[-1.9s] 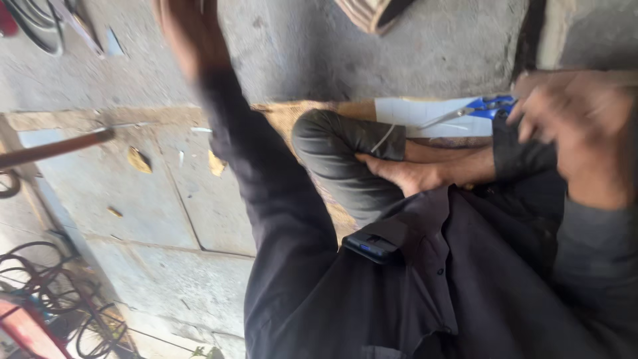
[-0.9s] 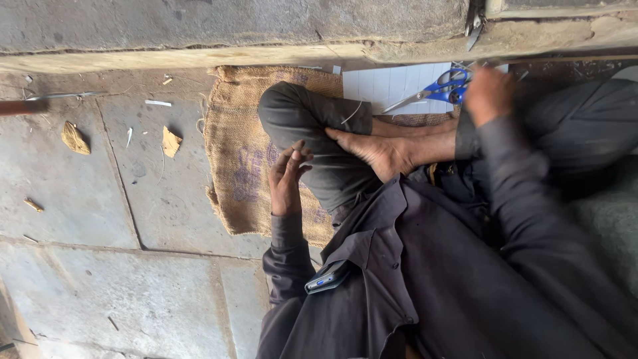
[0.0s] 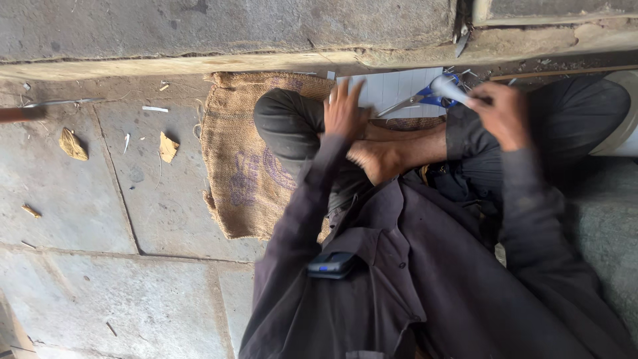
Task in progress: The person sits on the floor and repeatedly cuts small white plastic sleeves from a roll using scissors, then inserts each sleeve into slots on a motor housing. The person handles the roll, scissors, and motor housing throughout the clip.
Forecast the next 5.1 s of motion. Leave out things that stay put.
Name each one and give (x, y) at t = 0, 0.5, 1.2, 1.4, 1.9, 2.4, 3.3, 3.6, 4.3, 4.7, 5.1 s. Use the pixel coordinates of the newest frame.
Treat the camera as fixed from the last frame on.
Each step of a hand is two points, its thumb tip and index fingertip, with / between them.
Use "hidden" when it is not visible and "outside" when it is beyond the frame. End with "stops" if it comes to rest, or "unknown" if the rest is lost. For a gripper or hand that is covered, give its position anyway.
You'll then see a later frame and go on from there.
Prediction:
blue-handled scissors: (423, 98) (423, 98) (423, 98) (423, 98) (423, 98) (423, 98) (423, 98) (423, 98) (414, 113) (403, 117) (397, 115)
wide white plastic sheet: (397, 93) (391, 87) (366, 79) (350, 76) stops
narrow white plastic strip: (451, 91) (408, 122) (437, 79) (422, 90) (451, 56) outside (368, 121) (350, 127) (343, 110) (336, 108) (322, 118)
left hand: (369, 109)/(361, 82) (339, 81)/(342, 78) (318, 77)/(323, 60) (329, 93)/(328, 74) (335, 128)/(335, 119) (350, 121)/(351, 110) (383, 123)/(386, 115) (367, 131)/(369, 131) (356, 112)/(363, 110) (349, 107)/(355, 105) (341, 122)/(343, 103)
right hand: (465, 104)/(470, 94) (429, 127)/(427, 119) (446, 89)/(451, 87) (431, 91)/(437, 87) (425, 90)/(430, 88) outside outside outside (434, 116)/(428, 107) (421, 129)/(425, 113) (413, 127)/(418, 110)

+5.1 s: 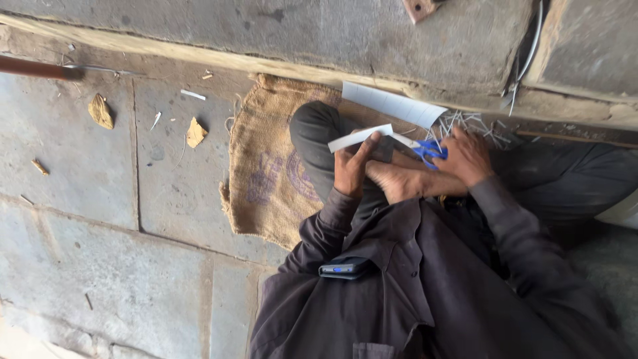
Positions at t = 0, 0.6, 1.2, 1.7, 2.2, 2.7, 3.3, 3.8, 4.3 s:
blue-handled scissors: (424, 148) (429, 163) (455, 174) (536, 156) (545, 150) (537, 149) (525, 152) (462, 190) (491, 183)
narrow white plastic strip: (360, 137) (412, 125) (417, 132) (501, 84) (507, 97) (505, 96) (500, 97) (470, 106) (476, 161)
left hand: (379, 144)/(384, 128) (428, 131)/(433, 131) (436, 137)/(430, 108) (522, 94)/(524, 92) (528, 106)/(525, 107) (528, 105)/(522, 108) (525, 108)/(520, 108) (476, 123)/(477, 124) (463, 182)/(460, 182)
right hand: (436, 161)/(443, 146) (437, 189)/(452, 179) (426, 197)/(427, 180) (504, 189)/(502, 146) (510, 183)/(502, 139) (498, 174)/(503, 137) (480, 173)/(496, 146) (459, 204)/(465, 189) (496, 141)/(500, 133)

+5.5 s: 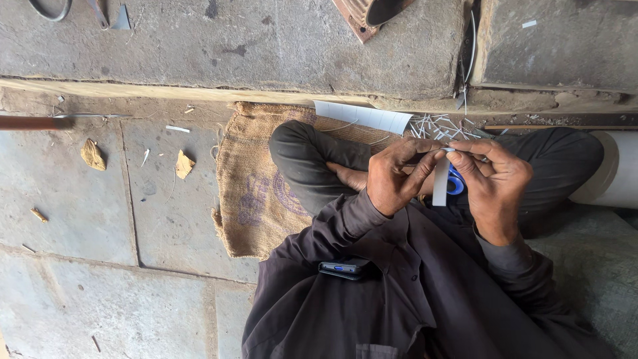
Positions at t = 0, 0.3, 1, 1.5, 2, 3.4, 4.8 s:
narrow white plastic strip: (441, 177) (438, 181) (448, 153) (464, 147) (440, 181) (444, 185) hidden
left hand: (440, 158)/(437, 145) (440, 159)/(437, 145) (429, 155)/(430, 141) (445, 163)/(444, 149) (436, 161)/(438, 148) (438, 160)/(443, 149) (465, 48)/(482, 25)
right hand: (451, 153)/(455, 142) (452, 153)/(456, 146) (460, 172)/(458, 162) (467, 152)/(484, 121) (453, 154)/(458, 147) (457, 158)/(459, 151) outside

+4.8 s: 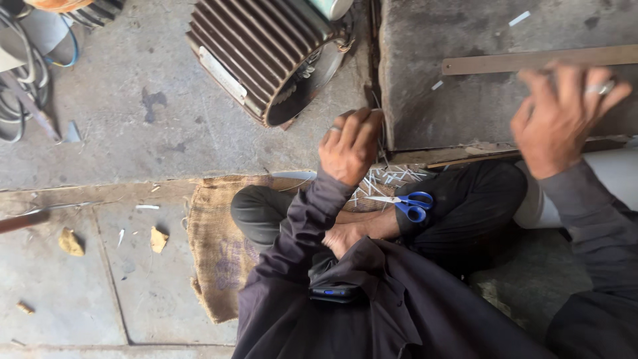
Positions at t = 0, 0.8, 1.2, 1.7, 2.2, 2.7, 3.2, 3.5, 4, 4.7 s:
narrow white plastic strip: hidden (412, 111) (409, 113) (413, 102) (414, 103) (413, 110) (414, 106) (416, 100) (417, 97) (406, 128)
long steel ruler: (543, 61) (547, 97) (553, 99) (563, 96) (559, 107) (538, 108) (542, 110) (561, 112) (571, 104) (571, 98)
left hand: (375, 123)/(380, 107) (464, 155)/(436, 121) (461, 157)/(436, 122) (457, 139)/(439, 101) (442, 148)/(437, 106) (439, 153)/(436, 113) (436, 150)/(436, 110) (442, 143)/(439, 100) (442, 141)/(438, 98) (387, 126)/(392, 111)
right hand: (538, 91)/(530, 80) (448, 104)/(446, 96) (450, 107)/(445, 99) (448, 85)/(454, 77) (448, 96)/(453, 89) (449, 110)/(452, 105) (451, 119)/(450, 112) (452, 95)/(459, 90) (464, 91)/(464, 86) (420, 158)/(435, 148)

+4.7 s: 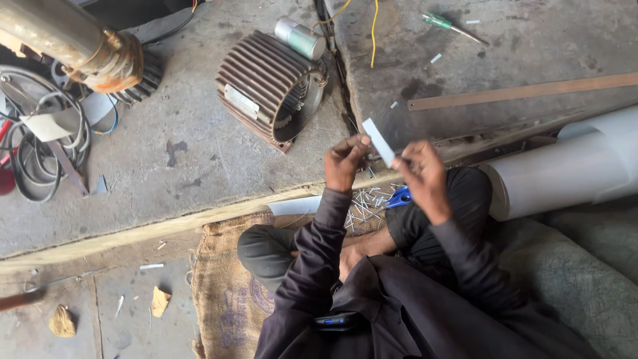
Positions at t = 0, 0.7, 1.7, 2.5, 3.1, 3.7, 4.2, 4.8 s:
narrow white plastic strip: (380, 143) (394, 164) hidden (376, 143) (379, 141) (378, 137) (378, 141) (380, 136)
long steel ruler: (524, 92) (524, 92) (524, 92) (470, 112) (465, 105) (470, 110) (458, 107) (465, 86)
left hand: (364, 141)/(367, 134) (389, 172)/(387, 161) (390, 129)/(385, 115) (414, 166)/(394, 137) (415, 169)/(397, 138) (410, 168)/(392, 136) stops
right hand: (395, 163)/(406, 154) (399, 160)/(402, 157) (417, 109)/(417, 92) (401, 130)/(399, 121) (394, 126)/(393, 117) (397, 127)/(397, 123) (407, 142)/(402, 137) (405, 117)/(405, 112)

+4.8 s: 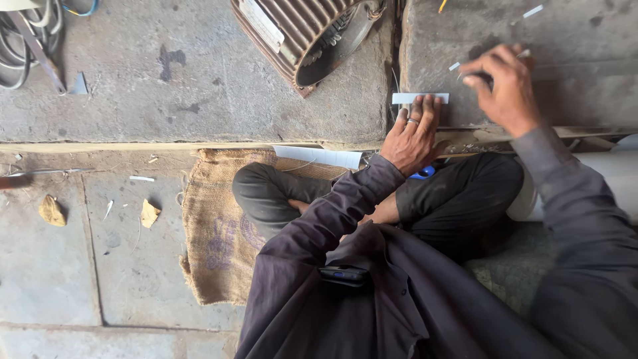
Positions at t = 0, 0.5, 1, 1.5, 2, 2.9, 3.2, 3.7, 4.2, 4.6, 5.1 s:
narrow white plastic strip: (420, 98) (428, 145) (420, 168) (401, 191) (378, 182) (365, 171) (363, 170) (357, 166) (353, 171) (355, 174) (358, 177)
long steel ruler: (560, 68) (481, 74) stops
left hand: (447, 141)/(435, 101) (431, 137)/(433, 129) (412, 160)/(410, 144) (393, 177)/(398, 164) (375, 171)/(380, 161) (362, 171)/(366, 163) (359, 171)/(363, 162) (353, 172)/(355, 159) (351, 175)/(351, 165) (352, 179)/(351, 171) (352, 184)/(353, 169)
right hand: (460, 83)/(462, 76) (472, 140)/(475, 126) (430, 155)/(434, 152) (403, 223)/(399, 175) (373, 190)/(379, 168) (365, 177)/(369, 166) (358, 183)/(369, 164) (358, 170)/(362, 162) (352, 175)/(358, 164) (357, 177)/(362, 168) (356, 180)/(366, 171)

